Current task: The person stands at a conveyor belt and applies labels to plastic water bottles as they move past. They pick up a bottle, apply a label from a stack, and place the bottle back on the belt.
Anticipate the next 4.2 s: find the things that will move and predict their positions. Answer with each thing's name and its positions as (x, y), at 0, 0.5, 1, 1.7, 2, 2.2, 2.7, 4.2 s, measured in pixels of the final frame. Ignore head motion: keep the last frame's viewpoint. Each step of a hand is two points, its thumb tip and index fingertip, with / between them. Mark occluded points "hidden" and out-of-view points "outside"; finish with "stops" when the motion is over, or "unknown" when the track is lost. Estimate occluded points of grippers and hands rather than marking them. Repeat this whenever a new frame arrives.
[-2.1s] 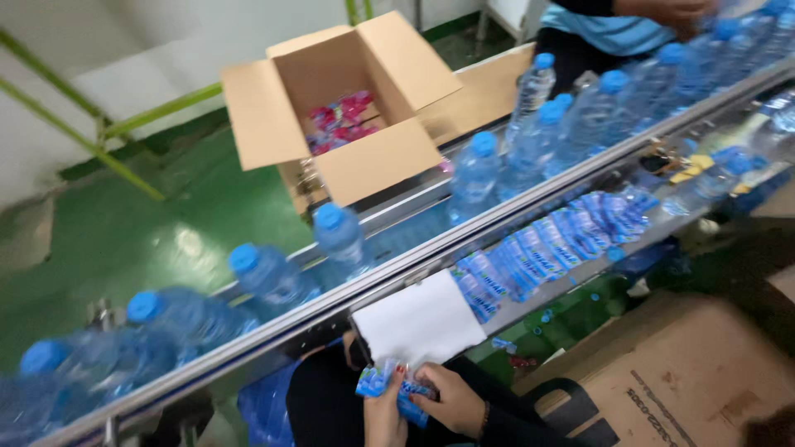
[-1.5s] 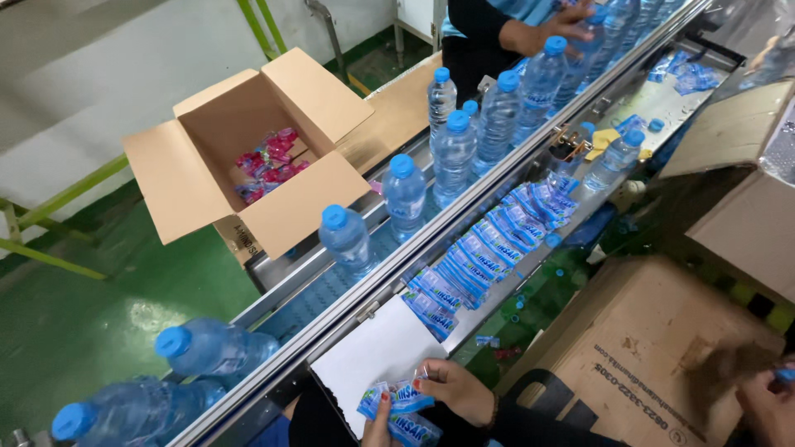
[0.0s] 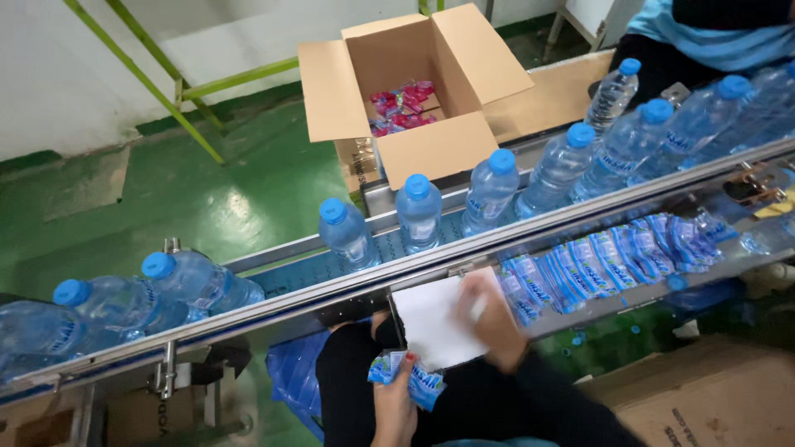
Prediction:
first stack of blue labels: (405, 377) (416, 382) (415, 382) (424, 379) (428, 378) (426, 378) (432, 368) (419, 367)
blue sleeve label: (472, 302) (553, 189) (447, 215) (447, 215) (447, 215) (447, 215) (447, 215) hidden
blue sleeve label: hidden hidden hidden (571, 243) (606, 139) (568, 163) (568, 163) hidden
left hand: (411, 355)/(405, 350) (412, 360)/(415, 352) (408, 358)/(413, 353) (422, 355)/(425, 341) (424, 355)/(429, 344) (425, 352)/(432, 345) (435, 348)/(427, 336) (422, 346)/(418, 339)
right hand: (459, 301)/(460, 293) (594, 185)/(582, 193) (471, 227)/(528, 184) (612, 228)/(600, 238) (594, 146)/(617, 144) (548, 179)/(612, 146) (454, 350)/(453, 353) (434, 369)/(437, 360)

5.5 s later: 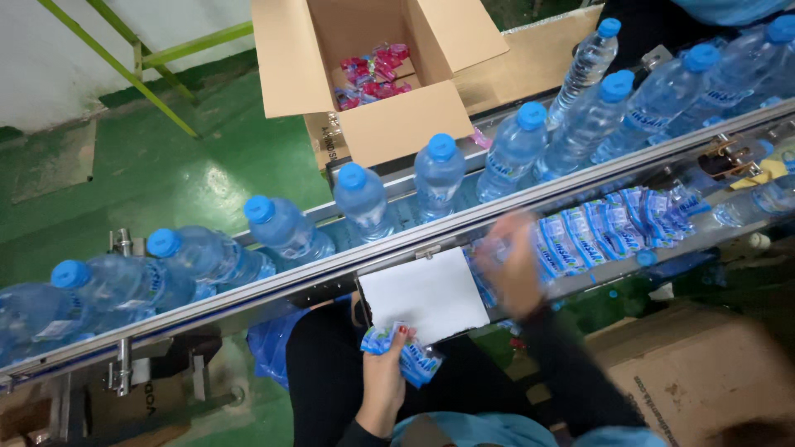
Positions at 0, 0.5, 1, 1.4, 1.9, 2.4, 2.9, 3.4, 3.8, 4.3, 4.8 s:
first stack of blue labels: (401, 351) (407, 321) (346, 267) (326, 294) (362, 345) (366, 355) (349, 352) (387, 347) (379, 348) (372, 355) (365, 362)
blue sleeve label: hidden hidden (571, 97) (460, 132) (404, 169) (360, 209) (360, 209) hidden hidden hidden hidden
blue sleeve label: hidden hidden hidden hidden hidden hidden hidden (495, 220) (455, 148) (411, 157) (352, 214)
left hand: (403, 330)/(399, 321) (412, 301)/(408, 295) (366, 251)/(311, 224) (331, 271)/(289, 255) (353, 327)/(357, 307) (357, 335)/(365, 324) (361, 334)/(346, 349) (386, 330)/(388, 312) (375, 323)/(383, 315) (369, 331)/(377, 320) (358, 340)/(367, 329)
right hand: (477, 248)/(491, 239) (435, 325)/(436, 320) (576, 97)/(575, 114) (471, 138)/(486, 155) (395, 185)/(409, 150) (342, 208)/(381, 153) (360, 366)/(379, 343) (529, 215)/(525, 227) (445, 163)/(463, 138) (412, 171)/(420, 160) (334, 218)/(364, 155)

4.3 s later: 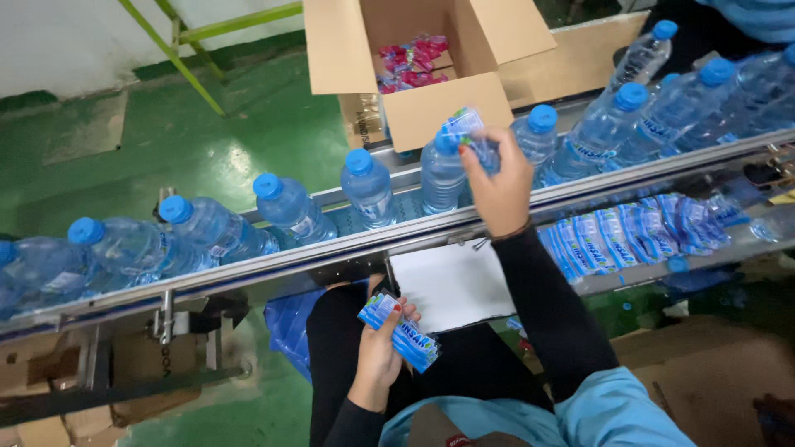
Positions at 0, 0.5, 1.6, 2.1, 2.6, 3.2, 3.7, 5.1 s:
first stack of blue labels: (397, 332) (390, 338) (375, 333) (369, 335) (416, 335) (405, 334) (377, 339) (312, 362)
blue sleeve label: (466, 134) (396, 189) hidden hidden hidden hidden hidden hidden
blue sleeve label: hidden hidden (366, 169) (328, 220) hidden hidden hidden hidden
blue sleeve label: hidden hidden hidden hidden (454, 277) (441, 280) (365, 367) (212, 197)
left hand: (397, 308)/(403, 299) (385, 315)/(393, 306) (369, 314)/(371, 299) (366, 316)/(362, 314) (410, 310)/(412, 312) (407, 315)/(411, 299) (383, 324)/(384, 316) (309, 344)/(314, 337)
right hand: (466, 148)/(474, 138) (378, 192)/(416, 131) (357, 184)/(380, 172) (360, 301)/(371, 281) (487, 271)/(472, 271) (496, 274)/(476, 283) (407, 337)/(402, 338) (266, 167)/(289, 184)

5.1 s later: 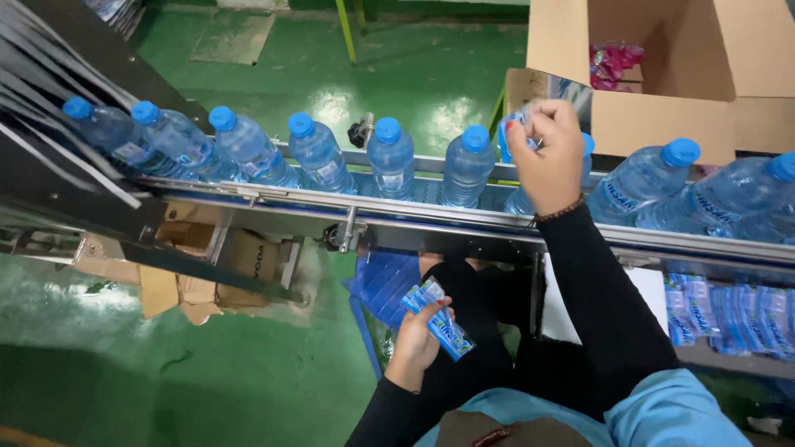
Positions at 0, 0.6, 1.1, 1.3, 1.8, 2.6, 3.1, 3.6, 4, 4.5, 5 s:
first stack of blue labels: (439, 318) (423, 321) (382, 291) (388, 279) (372, 291) (345, 312) (351, 292) hidden hidden hidden hidden
blue sleeve label: (517, 132) (399, 132) (336, 174) (336, 174) (336, 174) hidden hidden hidden hidden hidden hidden
blue sleeve label: hidden hidden hidden hidden (368, 134) (261, 148) (117, 158) (117, 158) hidden hidden hidden
blue sleeve label: hidden hidden hidden hidden hidden hidden hidden (359, 171) (300, 202) (187, 169) (91, 192)
blue sleeve label: hidden hidden hidden hidden hidden hidden hidden hidden (377, 249) (359, 269) (337, 270)
left hand: (441, 300)/(446, 296) (424, 304)/(424, 295) (383, 269)/(377, 274) (393, 255)/(385, 258) (351, 268)/(360, 261) (330, 297)/(331, 286) (341, 275)/(352, 262) (365, 262)/(376, 253) (360, 231)/(363, 224) (341, 258)/(347, 253) (317, 257)/(321, 253)
right hand: (516, 121)/(533, 144) (409, 134)/(423, 136) (376, 283)/(397, 245) (403, 267)/(399, 256) (417, 121)/(422, 147) (271, 157)/(290, 115) (366, 289)/(370, 280) (471, 155)/(468, 173) (434, 168)/(438, 194) (320, 154)/(338, 112) (284, 193)/(315, 129)

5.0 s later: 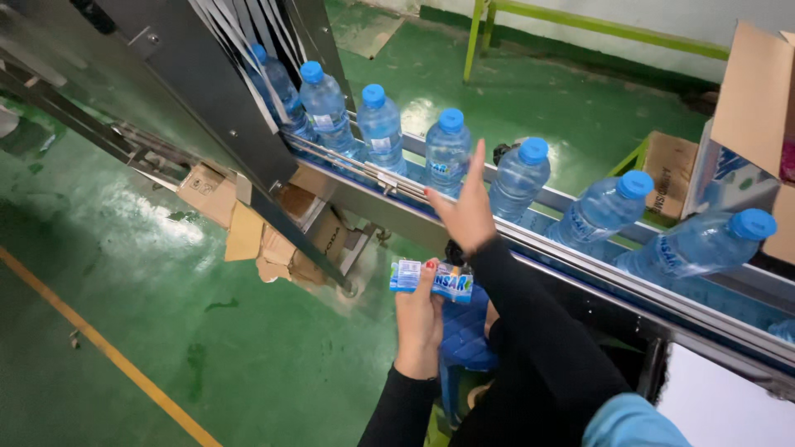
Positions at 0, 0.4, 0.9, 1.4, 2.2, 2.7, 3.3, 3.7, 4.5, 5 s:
second stack of blue labels: hidden hidden hidden hidden outside (599, 374) (440, 281) (427, 263) (402, 236) (385, 242)
blue sleeve label: (431, 279) (446, 241) (439, 131) (444, 178) hidden hidden hidden hidden hidden hidden
blue sleeve label: hidden hidden hidden hidden hidden hidden hidden (468, 117) (393, 150) (393, 150)
left hand: (433, 263)/(434, 260) (433, 242)/(440, 247) (406, 273)/(416, 272) (387, 305)/(393, 301) (575, 380)/(575, 375) (608, 370)/(622, 361) (454, 264)/(448, 263) (426, 250)/(431, 236) (412, 213)/(412, 218) (378, 215)/(387, 219)
right hand: (427, 191)/(483, 140) (462, 237)/(462, 233) (426, 138)/(453, 122) (576, 368)/(578, 343) outside (604, 432)/(615, 398) (469, 288)/(472, 286) (467, 134)/(483, 147) (427, 235)/(431, 230) (418, 94)/(435, 108)

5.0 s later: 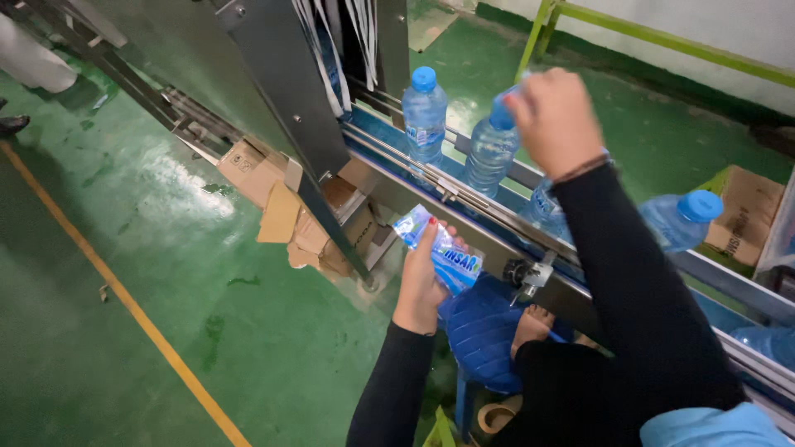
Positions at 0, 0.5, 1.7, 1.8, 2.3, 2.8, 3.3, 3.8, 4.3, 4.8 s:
second stack of blue labels: (439, 250) (410, 287) (498, 331) (502, 340) (568, 369) (644, 425) outside outside outside outside
blue sleeve label: (512, 97) (449, 110) hidden hidden hidden hidden hidden hidden hidden hidden
blue sleeve label: hidden hidden (669, 306) outside outside outside outside outside hidden hidden
left hand: (435, 220)/(443, 226) (408, 264)/(411, 264) (505, 319)/(513, 304) (510, 322)/(510, 316) (585, 352)/(585, 354) (670, 411)/(660, 396) outside/(715, 442) outside outside outside/(679, 431)
right hand: (503, 98)/(519, 115) (442, 102)/(466, 88) (695, 328)/(684, 321) outside unknown

